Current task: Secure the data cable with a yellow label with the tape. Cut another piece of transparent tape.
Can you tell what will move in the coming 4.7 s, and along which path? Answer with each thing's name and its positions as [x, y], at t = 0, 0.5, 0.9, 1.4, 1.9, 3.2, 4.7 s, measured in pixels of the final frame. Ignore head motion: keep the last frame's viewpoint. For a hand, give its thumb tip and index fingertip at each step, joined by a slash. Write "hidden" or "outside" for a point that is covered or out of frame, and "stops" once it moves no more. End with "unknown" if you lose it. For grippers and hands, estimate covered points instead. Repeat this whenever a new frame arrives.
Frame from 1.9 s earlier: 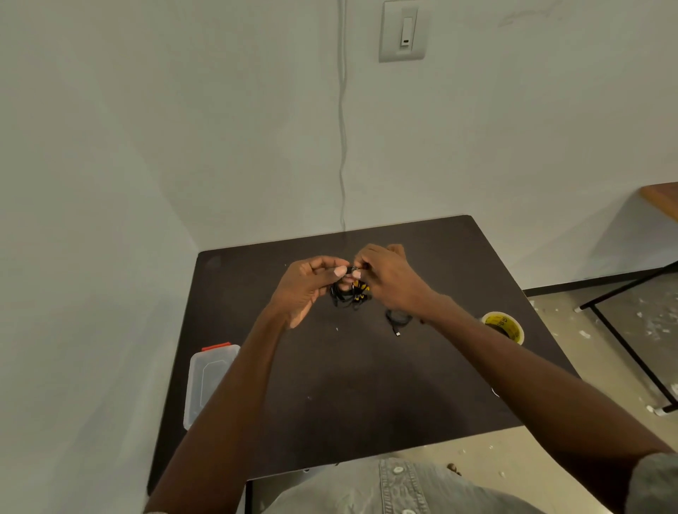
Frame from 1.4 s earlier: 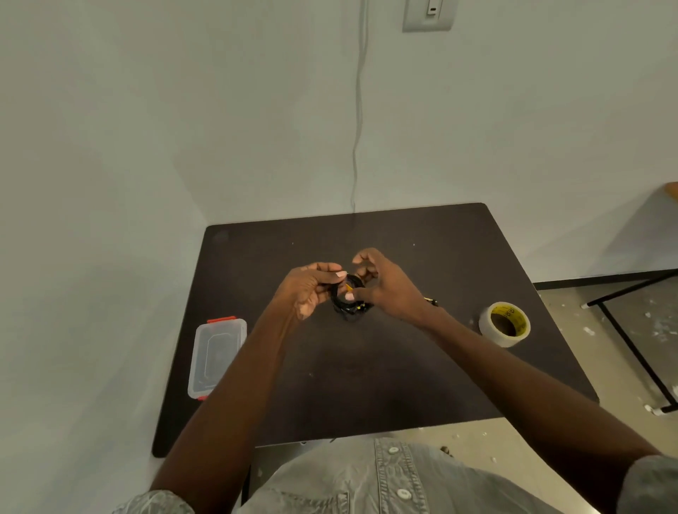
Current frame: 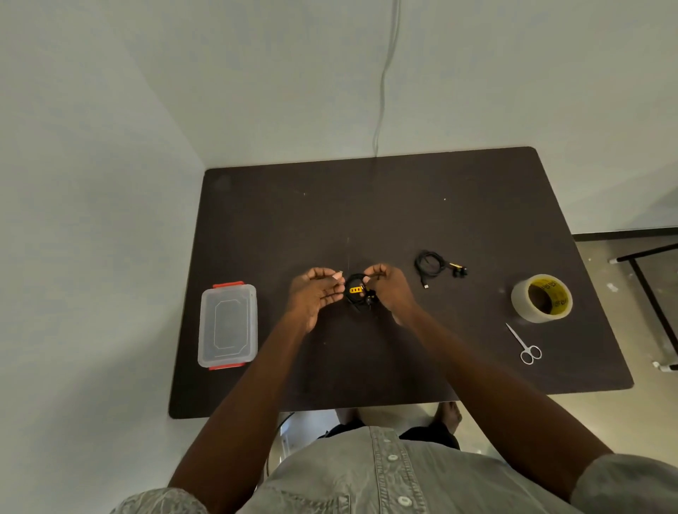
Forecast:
coiled black cable with large yellow label: [358, 291] [360, 297] [362, 299] [378, 305] [391, 314] [406, 316] [406, 316]
roll of transparent tape with yellow core: [541, 298] [541, 298] [541, 298] [541, 298] [541, 298] [542, 293] [557, 303]
crumpled scrap of transparent tape: [340, 277] [336, 284] [333, 290] stops
left hand: [340, 277]/[337, 275] [338, 288]/[343, 277] [321, 287]/[328, 276] [372, 303]/[368, 298] [382, 311]/[379, 311] [513, 274]/[519, 296] [528, 305]/[533, 305]
right hand: [367, 279]/[366, 275] [370, 288]/[367, 283] [371, 292]/[366, 286] [383, 306]/[380, 292] [403, 307]/[407, 310] [554, 304]/[560, 291] [558, 317]/[572, 308]

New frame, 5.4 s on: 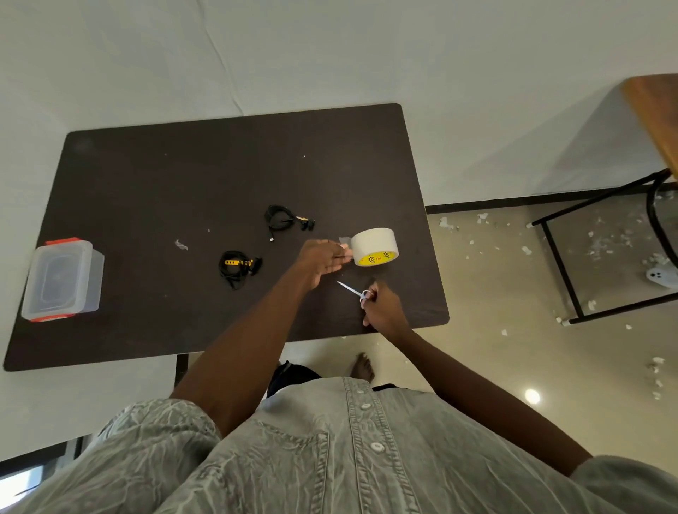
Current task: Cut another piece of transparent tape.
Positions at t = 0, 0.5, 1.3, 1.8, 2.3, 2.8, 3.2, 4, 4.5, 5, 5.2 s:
small silver scissors: [359, 294] [365, 292] [355, 280] [359, 271] [359, 268] [361, 268] [361, 267] [359, 265] [359, 270] stops
right hand: [367, 301]/[367, 300] [376, 298]/[368, 295] [347, 282]/[342, 295] [355, 275]/[345, 283] [354, 273]/[345, 278] [357, 273]/[348, 279] [356, 272]/[347, 278] [354, 274]/[349, 279] [358, 265]/[347, 284] [359, 273]/[351, 287] [358, 272]/[350, 285]

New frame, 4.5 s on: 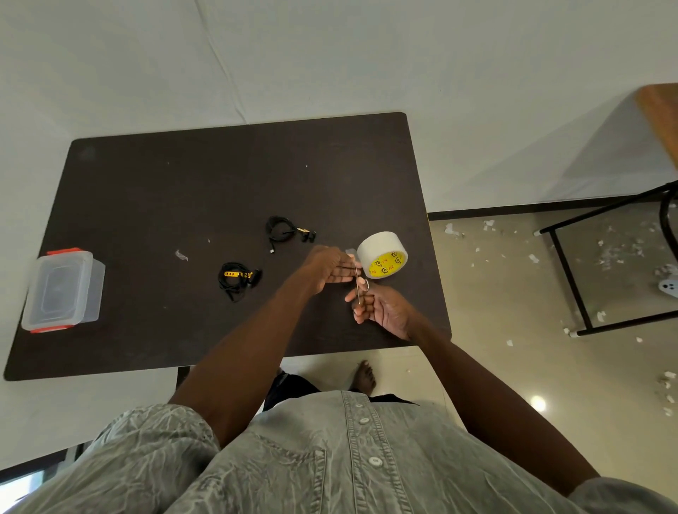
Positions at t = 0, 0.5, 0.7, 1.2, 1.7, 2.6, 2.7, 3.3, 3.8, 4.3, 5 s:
roll of transparent tape with yellow core: [382, 255] [385, 266] [386, 263] [385, 264] [387, 265] [387, 264] [388, 265] [388, 265] [390, 264] [391, 267] [396, 270]
small silver scissors: [359, 286] [364, 289] [362, 288] [364, 287] [364, 285] [368, 291] [367, 288] [366, 282] [369, 286] stops
left hand: [351, 261]/[355, 264] [353, 263]/[354, 262] [353, 264]/[354, 263] [355, 264]/[356, 263] [351, 262]/[355, 267] [355, 264]/[357, 266] [357, 264]/[359, 266] [357, 263]/[359, 266] [359, 266]/[363, 269] [358, 265]/[360, 266] [365, 268]/[365, 270]
right hand: [358, 281]/[347, 301] [359, 290]/[351, 304] [358, 289]/[349, 302] [359, 295]/[352, 300] [358, 293]/[353, 299] [362, 289]/[355, 296] [361, 288]/[355, 293] [361, 291]/[360, 290] [368, 282]/[356, 294] [360, 290]/[355, 294] [363, 298]/[362, 301]

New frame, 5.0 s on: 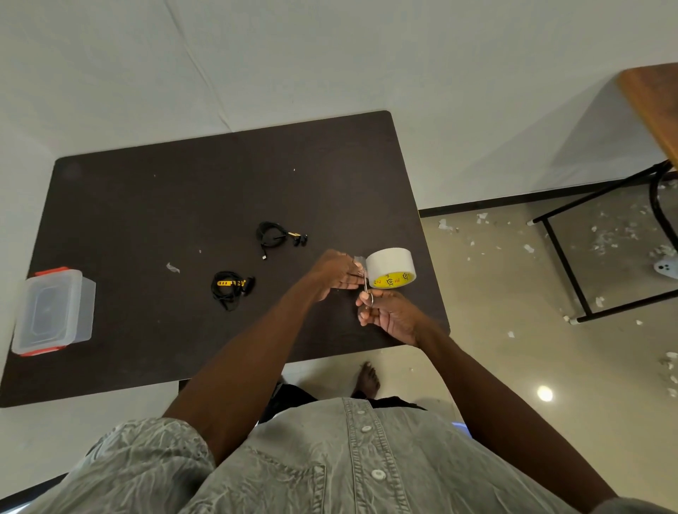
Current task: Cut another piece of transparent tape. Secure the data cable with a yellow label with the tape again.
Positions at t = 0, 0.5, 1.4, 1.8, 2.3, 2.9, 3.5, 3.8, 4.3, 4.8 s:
roll of transparent tape with yellow core: [390, 268] [390, 269] [392, 272] [392, 271] [392, 268] [393, 271] [412, 272] [412, 272] [405, 274] [370, 267]
small silver scissors: [368, 288] [368, 294] [370, 289] [371, 289] [368, 285] [364, 290] [352, 307] [350, 300] [356, 303] [356, 303]
small strip of transparent tape: hidden hidden hidden hidden hidden hidden [357, 258] [361, 253] [352, 244] [309, 254]
left hand: [359, 268]/[359, 270] [358, 271]/[361, 271] [360, 270]/[362, 270] [359, 269]/[362, 271] [358, 269]/[360, 271] [357, 268]/[361, 269] [360, 267]/[361, 266] [365, 260]/[365, 261] [355, 250]/[358, 251] [311, 255]/[315, 263]
right hand: [358, 298]/[358, 301] [359, 296]/[352, 306] [363, 288]/[359, 289] [363, 285]/[361, 291] [359, 289]/[359, 297] [357, 284]/[348, 305] [353, 318]/[363, 306] [353, 306]/[353, 298] [425, 274]/[423, 261] [378, 258]/[392, 259]

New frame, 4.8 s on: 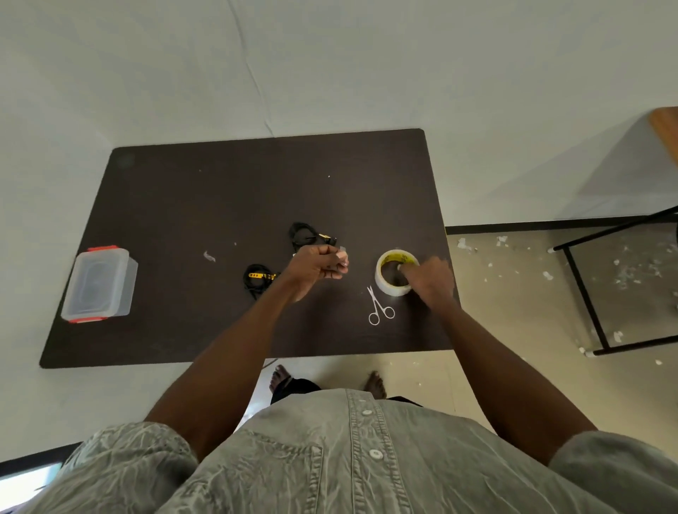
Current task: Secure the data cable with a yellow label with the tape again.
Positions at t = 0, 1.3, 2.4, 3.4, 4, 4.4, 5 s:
coiled black cable with large yellow label: [261, 280] [261, 280] [235, 261] [213, 227] [215, 224] [214, 221] [216, 216]
roll of transparent tape with yellow core: [396, 272] [370, 274] stops
small strip of transparent tape: [342, 254] [244, 252] [231, 250] [208, 214] [214, 204] hidden hidden
left hand: [344, 255]/[347, 263] [221, 260]/[220, 261] [224, 253]/[218, 250] [201, 214]/[198, 215] [200, 209]/[203, 211] [199, 209]/[202, 210] [198, 203]/[199, 205]
right hand: [404, 266]/[417, 268] [250, 244]/[250, 249] [238, 243]/[236, 246] [213, 218]/[213, 212] [216, 210]/[218, 204] [224, 209]/[225, 204] [219, 202]/[220, 202]

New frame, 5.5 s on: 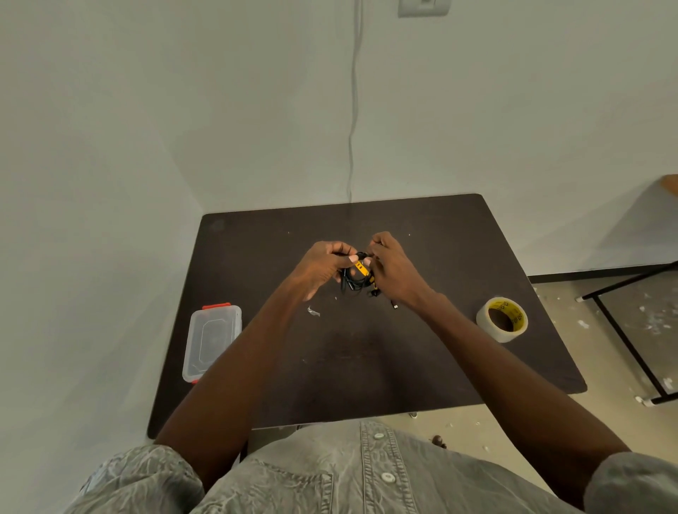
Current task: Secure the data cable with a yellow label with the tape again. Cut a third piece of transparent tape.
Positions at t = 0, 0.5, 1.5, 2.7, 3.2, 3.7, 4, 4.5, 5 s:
coiled black cable with large yellow label: [359, 273] [361, 272] [358, 272] [346, 290] [343, 302] [337, 323] [341, 334] stops
left hand: [356, 259]/[356, 260] [366, 269]/[361, 261] [362, 266]/[361, 259] [348, 276]/[355, 268] [340, 285]/[341, 285] [311, 295]/[312, 302] [309, 317]/[313, 324] [374, 307]/[374, 310] [465, 306]/[469, 315]
right hand: [371, 260]/[372, 265] [372, 265]/[371, 261] [371, 259]/[361, 249] [352, 274]/[363, 259] [344, 289]/[351, 272] [344, 319]/[346, 310] [349, 329]/[351, 320] [423, 312]/[422, 315] [521, 302]/[529, 323]

